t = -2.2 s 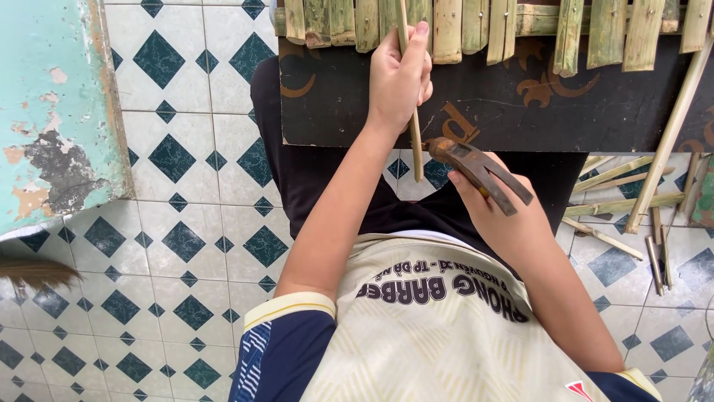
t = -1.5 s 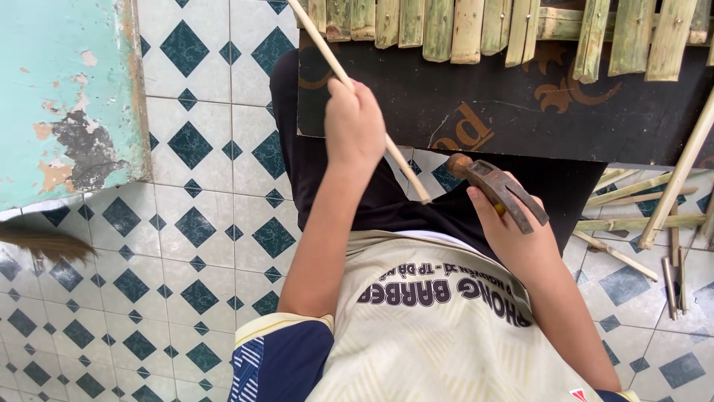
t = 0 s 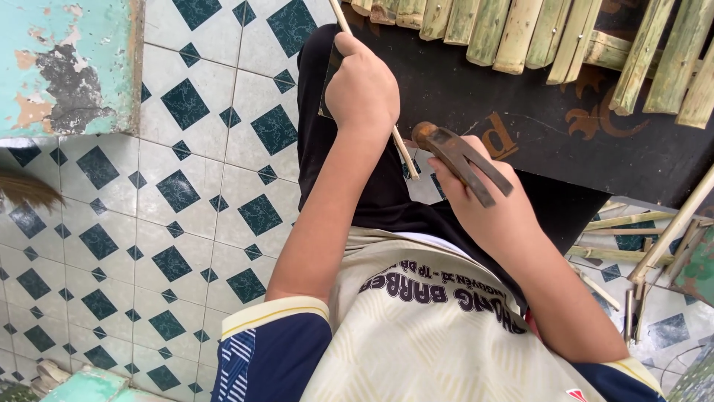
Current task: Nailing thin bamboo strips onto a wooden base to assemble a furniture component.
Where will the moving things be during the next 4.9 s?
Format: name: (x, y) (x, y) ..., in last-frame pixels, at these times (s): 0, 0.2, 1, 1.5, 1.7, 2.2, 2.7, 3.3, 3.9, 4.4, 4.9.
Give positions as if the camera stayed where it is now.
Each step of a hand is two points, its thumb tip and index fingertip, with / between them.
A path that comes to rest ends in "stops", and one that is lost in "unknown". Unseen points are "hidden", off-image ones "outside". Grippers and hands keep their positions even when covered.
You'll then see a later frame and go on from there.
claw hammer with yellow and black handle: (457, 154) (446, 151) (435, 154) (446, 153) (448, 149) (433, 152) (428, 155) (426, 157) (435, 164) (427, 157) (425, 155)
left hand: (360, 65)/(352, 56) (360, 60)/(352, 52) (360, 60)/(352, 49) (362, 64)/(352, 52) (360, 63)/(352, 51) (362, 63)/(353, 53) (363, 59)/(352, 50) (365, 59)/(351, 45) (364, 65)/(353, 53) (367, 59)/(353, 52) (367, 50)/(358, 59)
right hand: (438, 164)/(447, 161) (429, 161)/(439, 154) (418, 164)/(435, 164) (423, 163)/(439, 152) (425, 158)/(432, 148) (416, 162)/(435, 165) (411, 164)/(429, 162) (412, 171)/(425, 166) (419, 175)/(433, 169) (407, 169)/(420, 164) (410, 166)/(429, 167)

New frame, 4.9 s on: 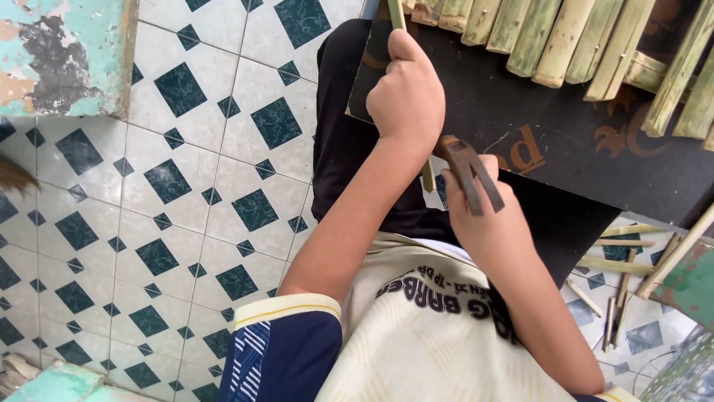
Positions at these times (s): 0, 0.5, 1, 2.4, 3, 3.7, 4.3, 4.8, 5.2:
thin bamboo strip: (398, 21) (396, 25) (391, 28) (428, 116) (504, 130) (468, 120) (504, 138) (485, 135) (463, 129)
claw hammer with yellow and black handle: (464, 165) (490, 179) (540, 177) (538, 264) (542, 257) (526, 283) (565, 278) (533, 281) (536, 307)
left hand: (406, 51)/(398, 60) (405, 53)/(395, 61) (404, 55)/(392, 60) (447, 155)/(421, 135) (526, 167)/(508, 110) (496, 141)/(484, 90) (533, 195)/(501, 126) (511, 195)/(483, 131) (492, 177)/(475, 109)
right hand: (449, 175)/(466, 177) (465, 189)/(486, 171) (517, 180)/(522, 162) (506, 274)/(510, 257) (498, 256)/(521, 265) (479, 268)/(504, 284) (502, 279)/(527, 290) (484, 280)/(513, 295) (482, 294)/(514, 299)

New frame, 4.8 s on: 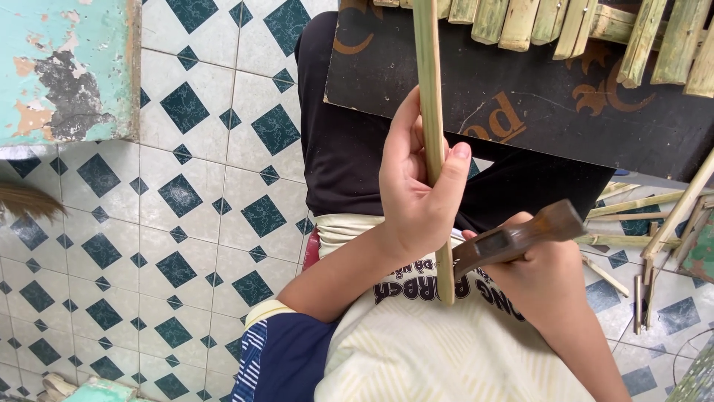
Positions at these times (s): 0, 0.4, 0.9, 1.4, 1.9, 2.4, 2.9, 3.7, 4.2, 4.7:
thin bamboo strip: (431, 92) (411, 90) (474, 91) (430, 72) (410, 53) (305, 274) (507, 237) (518, 55) (482, 40) (473, 41)
claw hammer with yellow and black handle: (513, 241) (517, 267) (513, 303) (521, 280) (638, 239) (635, 218) outside (654, 352) (531, 272) (501, 242)
left hand: (462, 147)/(429, 89) (445, 133)/(420, 70) (496, 151)/(491, 70) (469, 99)/(457, 40) (488, 134)/(466, 93) (407, 214)/(394, 243) (420, 283)/(412, 315) (549, 95)/(534, 95) (509, 50)/(500, 42) (494, 57)/(496, 41)
right hand: (465, 246)/(496, 257) (463, 259)/(497, 261) (471, 287)/(503, 291) (481, 267)/(498, 276) (582, 264)/(577, 240) (647, 211)/(574, 207) outside (593, 379)/(594, 284) (522, 244)/(516, 262) (496, 229)/(493, 232)

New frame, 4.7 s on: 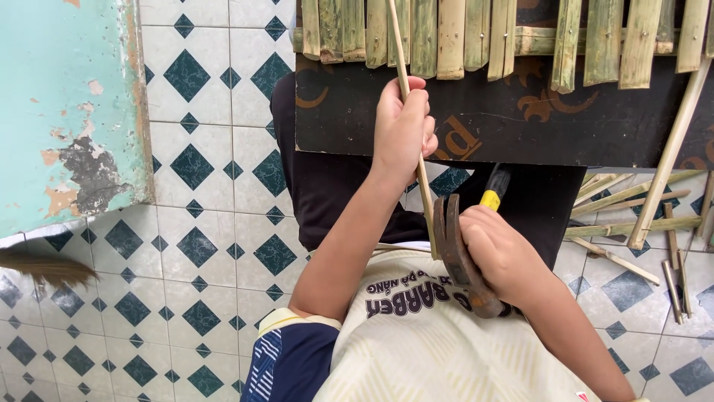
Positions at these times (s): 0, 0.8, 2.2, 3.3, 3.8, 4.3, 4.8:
thin bamboo strip: (404, 84) (404, 125) (420, 131) (396, 143) (385, 150) (392, 155) (391, 153)
claw hammer with yellow and black handle: (466, 255) (476, 245) (471, 247) (474, 272) (457, 272) (463, 281) (456, 279)
left hand: (424, 95)/(425, 80) (420, 139)/(429, 134) (441, 130)/(432, 150) (405, 153)/(412, 166) (394, 153)/(403, 161) (402, 156)/(410, 168) (402, 153)/(409, 168)
right hand: (458, 244)/(459, 246) (452, 277)/(461, 282) (434, 294)/(429, 284) (465, 332)/(465, 335) (446, 327)/(443, 325) (453, 334)/(452, 333) (446, 333)/(447, 332)

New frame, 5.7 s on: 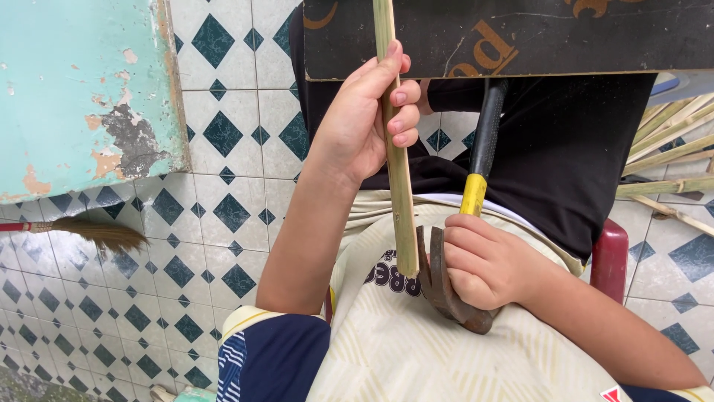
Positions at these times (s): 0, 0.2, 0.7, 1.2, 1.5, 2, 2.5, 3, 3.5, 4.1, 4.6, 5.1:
thin bamboo strip: (386, 47) (385, 46) (388, 53) (378, 101) (393, 74) (390, 76) (391, 79) (384, 78) (382, 73) (379, 69) (382, 76) (382, 76)
claw hammer with yellow and black handle: (472, 207) (472, 206) (470, 200) (450, 213) (473, 209) (478, 218) (485, 230) (480, 229) (484, 229) (463, 221) (455, 222) (475, 228)
left hand: (398, 43)/(403, 68) (393, 41)/(403, 68) (394, 51)/(408, 77) (381, 115)/(393, 132) (395, 82)/(411, 103) (395, 77)/(404, 108) (396, 83)/(407, 114) (389, 83)/(400, 113) (381, 89)/(392, 117) (375, 96)/(395, 117) (385, 92)/(398, 116) (386, 89)/(397, 119)
right hand: (454, 265)/(464, 274) (453, 263)/(447, 263) (449, 261)/(448, 261) (437, 275)/(435, 275) (457, 273)/(452, 271) (466, 281)/(468, 283) (465, 293)/(478, 300) (454, 290)/(473, 299) (439, 293)/(464, 303) (437, 271)/(447, 280) (434, 263)/(429, 265) (446, 287)/(449, 291)

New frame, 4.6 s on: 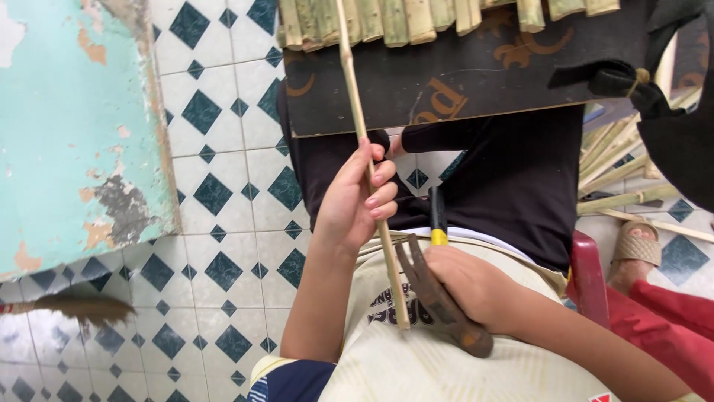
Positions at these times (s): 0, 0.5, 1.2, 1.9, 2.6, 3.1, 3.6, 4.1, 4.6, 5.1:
thin bamboo strip: (360, 128) (360, 128) (357, 127) (354, 132) (396, 114) (385, 100) (361, 86) (352, 49) outside outside
claw hammer with yellow and black handle: (440, 243) (457, 245) (456, 250) (448, 243) (463, 241) (474, 238) (479, 263) (583, 185) (630, 143) (536, 161)
left hand: (364, 140)/(378, 158) (365, 138)/(377, 161) (364, 135)/(374, 162) (362, 137)/(370, 162) (397, 119)/(406, 147) (386, 109)/(402, 141) (376, 90)/(384, 121) (366, 44)/(373, 78) (386, 2)/(375, 14) (422, 43)/(409, 55)
right hand: (427, 282)/(423, 286) (440, 301)/(444, 306) (441, 308)/(457, 318) (435, 304)/(457, 309) (455, 296)/(460, 305) (468, 297)/(459, 297) (460, 276)/(476, 271) (618, 165)/(623, 163) (609, 158)/(593, 159) (522, 180)/(498, 173)

